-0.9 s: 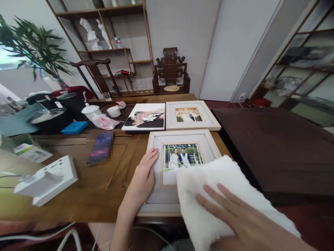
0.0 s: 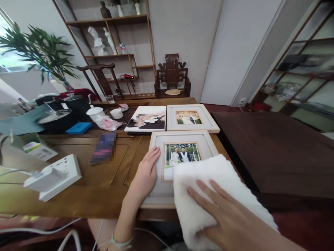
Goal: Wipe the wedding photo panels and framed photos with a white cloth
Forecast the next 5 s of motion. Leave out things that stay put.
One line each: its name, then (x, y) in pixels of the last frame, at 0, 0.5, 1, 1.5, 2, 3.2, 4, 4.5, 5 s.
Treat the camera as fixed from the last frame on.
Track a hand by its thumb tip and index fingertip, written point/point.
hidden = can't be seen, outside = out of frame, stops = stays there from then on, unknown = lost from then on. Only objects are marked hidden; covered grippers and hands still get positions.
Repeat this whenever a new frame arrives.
white cloth: (217, 199) (205, 131) (207, 196) (200, 132) (190, 170) (208, 135) (206, 168) (198, 182) (241, 132)
right hand: (207, 229)/(200, 231) (202, 143)/(188, 134) (193, 224)/(186, 228) (207, 146)/(187, 137) (191, 195)/(175, 196) (215, 147)/(193, 143) (216, 190)/(190, 188) (181, 202)/(185, 208) (249, 137)/(249, 143)

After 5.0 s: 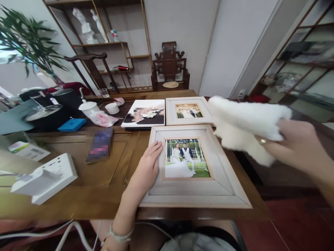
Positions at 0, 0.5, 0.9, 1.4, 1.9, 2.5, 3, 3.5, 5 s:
white cloth: (248, 125) (215, 147) (217, 154) (212, 148) (210, 139) (224, 194) (205, 127) (208, 173) (200, 136)
right hand: (257, 131)/(256, 138) (219, 166)/(203, 162) (223, 174)/(202, 164) (218, 168)/(198, 166) (213, 156)/(194, 147) (222, 219)/(205, 222) (207, 139)/(189, 134) (223, 205)/(196, 200) (204, 151)/(184, 147)

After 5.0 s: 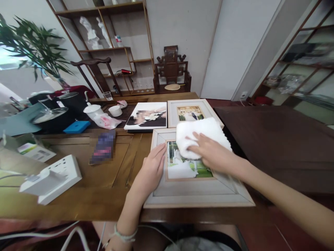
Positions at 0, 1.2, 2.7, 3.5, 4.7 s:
white cloth: (202, 138) (216, 190) (176, 131) (192, 180) (224, 139)
right hand: (207, 153)/(186, 149) (231, 214)/(203, 220) (181, 141)/(167, 140) (183, 204)/(173, 201) (222, 149)/(208, 149)

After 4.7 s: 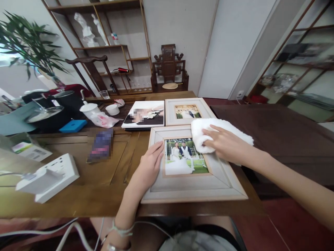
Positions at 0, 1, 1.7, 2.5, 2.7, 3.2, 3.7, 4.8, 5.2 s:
white cloth: (218, 135) (217, 135) (208, 141) (214, 175) (214, 185) (206, 194) (230, 99) (205, 125) (202, 125)
right hand: (216, 145)/(203, 146) (217, 144)/(201, 144) (204, 155)/(185, 146) (221, 197)/(200, 202) (197, 208)/(187, 207) (185, 207)/(186, 216) (230, 117)/(231, 115) (226, 131)/(212, 130) (212, 135)/(197, 134)

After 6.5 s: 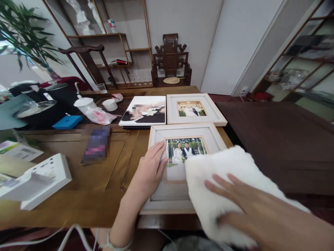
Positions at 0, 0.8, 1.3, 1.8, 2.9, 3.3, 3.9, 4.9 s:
white cloth: (232, 194) (213, 146) (214, 164) (207, 142) (210, 186) (216, 133) (190, 131) (234, 151)
right hand: (238, 212)/(213, 214) (222, 169)/(194, 164) (223, 190)/(191, 181) (214, 164)/(188, 160) (224, 217)/(192, 218) (217, 140)/(205, 124) (197, 143)/(174, 136) (232, 168)/(207, 156)

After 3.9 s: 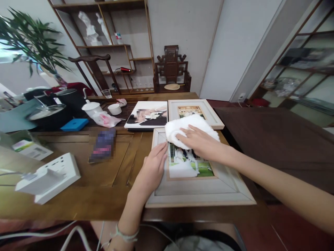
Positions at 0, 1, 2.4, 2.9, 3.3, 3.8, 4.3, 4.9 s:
white cloth: (190, 132) (230, 149) (241, 173) (193, 178) (212, 152) (187, 178) (214, 116) (183, 130)
right hand: (197, 143)/(177, 137) (229, 165)/(206, 154) (240, 199)/(215, 194) (168, 200)/(172, 199) (211, 176)/(187, 162) (199, 196)/(179, 207) (217, 129)/(215, 122) (188, 139)/(172, 141)

